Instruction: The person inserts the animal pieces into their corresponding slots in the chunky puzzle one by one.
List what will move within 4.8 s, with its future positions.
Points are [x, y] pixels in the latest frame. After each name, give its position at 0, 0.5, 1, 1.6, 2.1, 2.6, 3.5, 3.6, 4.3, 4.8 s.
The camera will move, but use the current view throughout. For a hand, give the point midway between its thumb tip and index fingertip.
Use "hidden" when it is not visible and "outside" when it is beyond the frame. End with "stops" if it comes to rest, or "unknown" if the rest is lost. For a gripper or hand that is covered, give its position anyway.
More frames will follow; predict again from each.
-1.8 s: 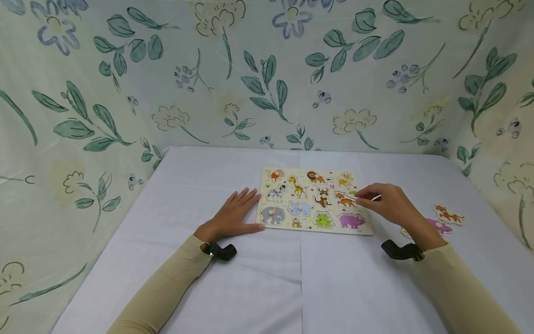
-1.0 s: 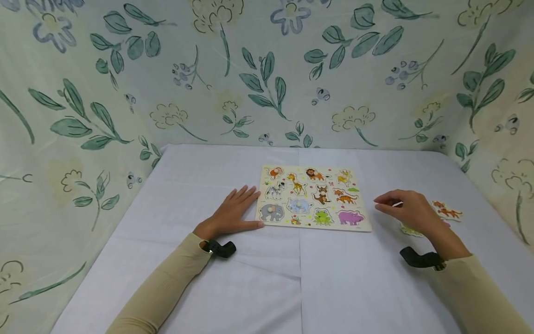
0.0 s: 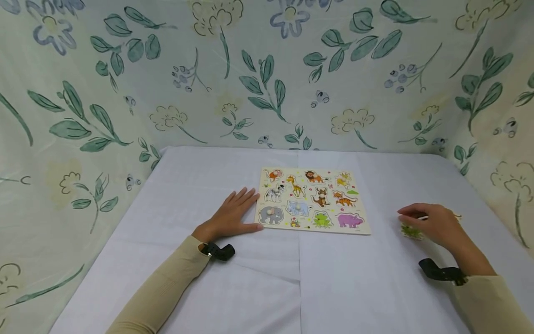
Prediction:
green frog puzzle piece: [411, 231] [411, 231] [411, 230] [409, 230] [410, 229] [407, 229] [395, 223] [393, 223] [371, 214] [355, 211]
right hand: [405, 218] [413, 222] [414, 226] [414, 228] [415, 229] [414, 229] [401, 222] [399, 221] [376, 212] [359, 208]

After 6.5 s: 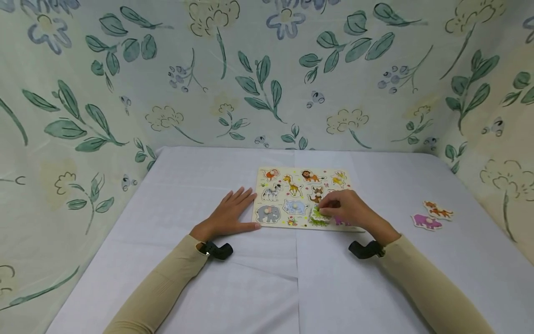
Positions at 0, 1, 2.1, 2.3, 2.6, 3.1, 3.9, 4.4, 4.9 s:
right hand: [324, 211] [321, 218] [320, 218] [320, 218] [320, 218] [321, 217] [336, 202] [352, 198] [369, 200]

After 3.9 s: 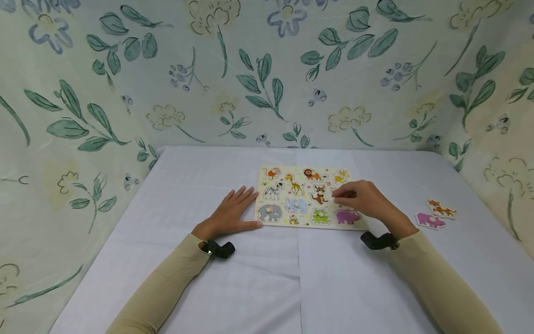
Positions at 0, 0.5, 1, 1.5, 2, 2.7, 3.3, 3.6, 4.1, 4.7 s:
right hand: [338, 200] [354, 197] [372, 199] [387, 199] [402, 194] [416, 190] [428, 188] [435, 189] [442, 197] [446, 203]

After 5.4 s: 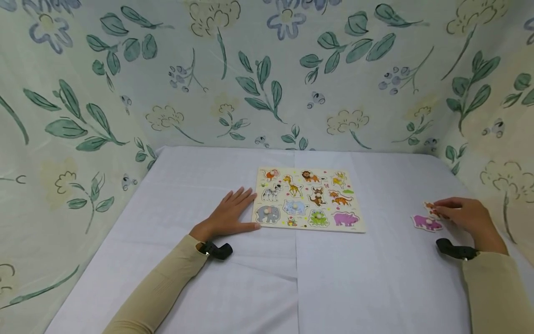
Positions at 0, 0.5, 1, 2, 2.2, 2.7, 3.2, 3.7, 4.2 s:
orange tiger puzzle piece: [436, 211] [436, 210] [434, 210] [426, 201] [423, 199] [410, 196] [399, 193] [391, 192] [379, 188]
right hand: [443, 207] [442, 209] [442, 209] [433, 200] [430, 198] [417, 195] [404, 193] [396, 192] [385, 188]

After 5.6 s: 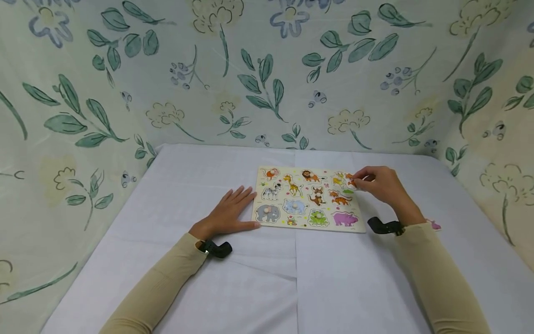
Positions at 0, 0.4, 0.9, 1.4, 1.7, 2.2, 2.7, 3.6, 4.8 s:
orange tiger puzzle piece: [353, 180] [351, 181] [347, 184] [342, 190] [340, 193] [338, 195] stops
right hand: [359, 180] [357, 181] [352, 184] [348, 189] [345, 191] [343, 194] stops

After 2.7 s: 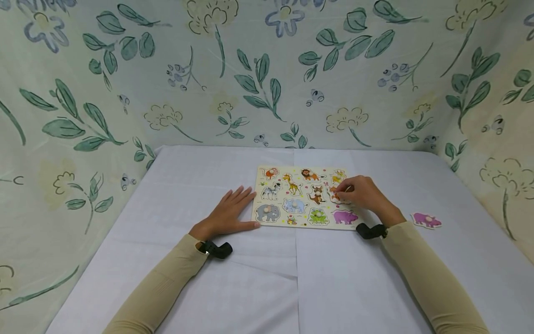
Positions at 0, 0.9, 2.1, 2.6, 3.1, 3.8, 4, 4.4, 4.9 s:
right hand: [342, 194] [342, 196] [342, 196] [341, 196] [342, 193] [349, 189] [353, 188] [363, 190] [377, 195]

